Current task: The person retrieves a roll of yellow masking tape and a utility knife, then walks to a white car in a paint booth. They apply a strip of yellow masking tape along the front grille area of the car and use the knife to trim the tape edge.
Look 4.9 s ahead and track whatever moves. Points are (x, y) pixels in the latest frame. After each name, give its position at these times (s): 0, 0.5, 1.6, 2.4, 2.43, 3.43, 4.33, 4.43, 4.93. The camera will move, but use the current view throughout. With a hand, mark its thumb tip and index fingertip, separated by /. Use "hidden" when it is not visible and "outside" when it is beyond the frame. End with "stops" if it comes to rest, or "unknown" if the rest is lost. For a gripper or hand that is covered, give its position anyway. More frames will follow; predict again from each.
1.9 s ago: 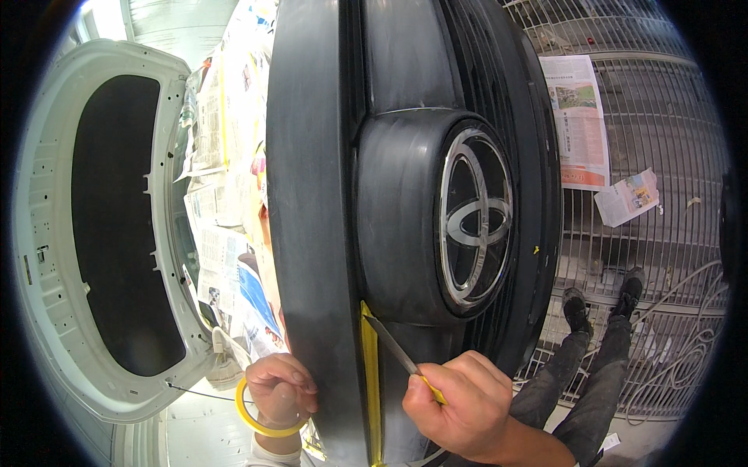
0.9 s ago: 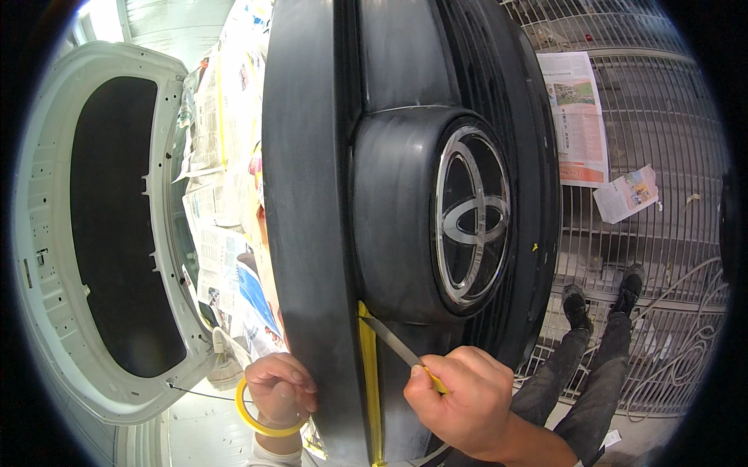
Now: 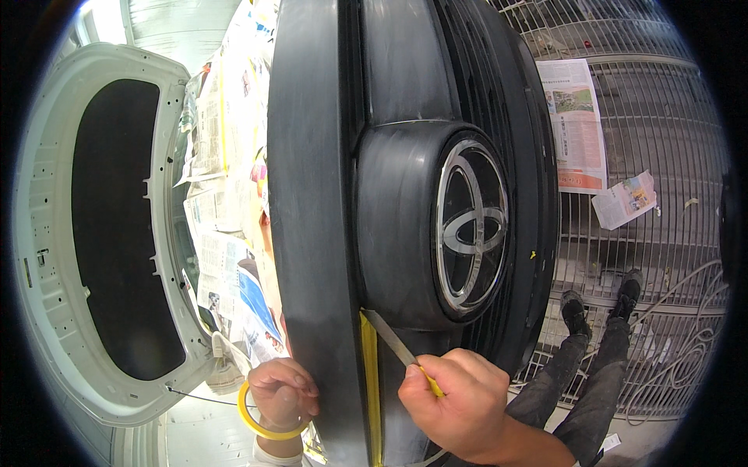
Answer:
yellow utility knife: (408, 360) (403, 366) (404, 364) (404, 371) (405, 371) (403, 374) (405, 371) (404, 371) (400, 361)
right hand: (419, 372)/(425, 364) (409, 381)/(415, 380) (417, 380)/(421, 377) (415, 386)/(420, 379) (415, 386)/(421, 379) (415, 385)/(421, 385) (418, 386)/(423, 376) stops

